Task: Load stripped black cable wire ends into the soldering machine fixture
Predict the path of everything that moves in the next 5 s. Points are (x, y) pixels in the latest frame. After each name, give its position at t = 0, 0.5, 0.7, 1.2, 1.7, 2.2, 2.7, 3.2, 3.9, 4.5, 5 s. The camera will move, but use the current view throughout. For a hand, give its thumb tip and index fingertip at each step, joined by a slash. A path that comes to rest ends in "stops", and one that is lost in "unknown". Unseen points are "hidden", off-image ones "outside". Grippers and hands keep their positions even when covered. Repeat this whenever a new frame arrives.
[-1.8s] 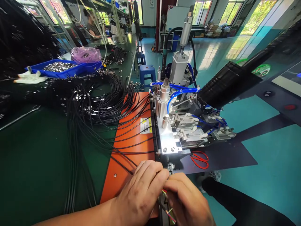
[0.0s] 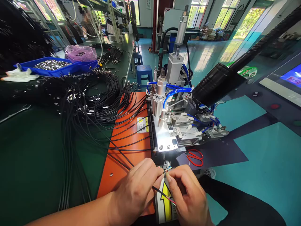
left hand: (162, 182)/(164, 182) (160, 180)/(165, 184) (160, 179)/(163, 186) (154, 171)/(166, 169) (153, 168)/(164, 168) (154, 169)/(164, 169) (153, 168)/(163, 168) (153, 169)/(164, 169) (155, 170)/(164, 169) (155, 171)/(165, 168) (157, 172)/(166, 168)
right hand: (172, 178)/(168, 183) (173, 167)/(173, 178) (173, 166)/(173, 178) (175, 161)/(172, 169) (172, 160)/(171, 167) (172, 160)/(171, 168) (172, 160)/(171, 168) (173, 160)/(172, 169) (172, 160)/(172, 169) (174, 160)/(171, 168) (179, 165)/(175, 165)

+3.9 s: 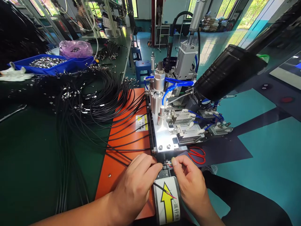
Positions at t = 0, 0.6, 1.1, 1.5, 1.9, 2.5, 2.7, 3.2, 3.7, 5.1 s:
right hand: (173, 160)/(172, 168) (174, 159)/(172, 167) (180, 165)/(175, 165) (177, 168)/(172, 168) (178, 167)/(173, 164) (172, 159)/(172, 166) (172, 160)/(172, 168) (176, 162)/(174, 168) (174, 166)/(173, 173) (173, 157)/(172, 167)

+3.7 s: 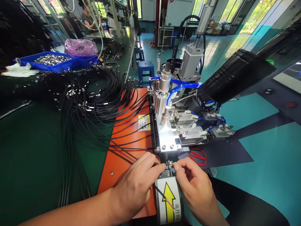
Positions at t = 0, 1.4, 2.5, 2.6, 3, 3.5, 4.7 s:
black cable with stripped end: (130, 154) (130, 154) (133, 145) stops
left hand: (152, 173)/(168, 169) (158, 173)/(169, 168) (150, 184)/(164, 166) (153, 184)/(168, 171) (164, 178)/(169, 179) (161, 177)/(163, 180) (160, 175)/(162, 178)
right hand: (176, 166)/(175, 173) (175, 158)/(173, 167) unknown

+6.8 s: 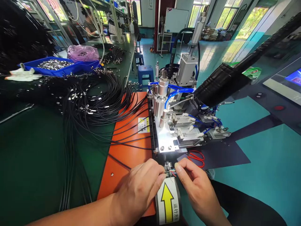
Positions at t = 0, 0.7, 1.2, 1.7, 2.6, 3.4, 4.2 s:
left hand: (162, 176)/(165, 179) (158, 173)/(169, 167) (156, 169)/(166, 167) (156, 169)/(166, 168) (157, 173)/(167, 168) (158, 173)/(167, 168) (159, 175)/(167, 171)
right hand: (176, 165)/(176, 177) (178, 162)/(177, 172) (174, 161)/(173, 170) (174, 161)/(173, 169) (174, 160)/(172, 169) (174, 166)/(173, 174) (174, 162)/(171, 165)

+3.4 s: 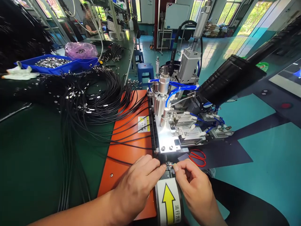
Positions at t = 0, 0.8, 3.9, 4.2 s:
bunch of black cables: (70, 168) (70, 168) (80, 211) (101, 206)
left hand: (158, 174)/(168, 169) (160, 176)/(168, 172) (94, 174)/(81, 173) (101, 170)/(89, 179)
right hand: (175, 167)/(175, 175) (175, 162)/(172, 165) unknown

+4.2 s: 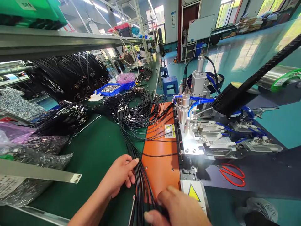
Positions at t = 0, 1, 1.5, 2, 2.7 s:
bunch of black cables: (142, 182) (150, 175) (140, 180) (139, 173) (147, 173)
left hand: (141, 158)/(133, 164) (150, 168)/(148, 183) (124, 146)/(121, 151) (122, 139)/(120, 142) (152, 128)/(153, 120)
right hand: (147, 217)/(157, 215) (157, 173)/(161, 187) (141, 217)/(145, 218) unknown

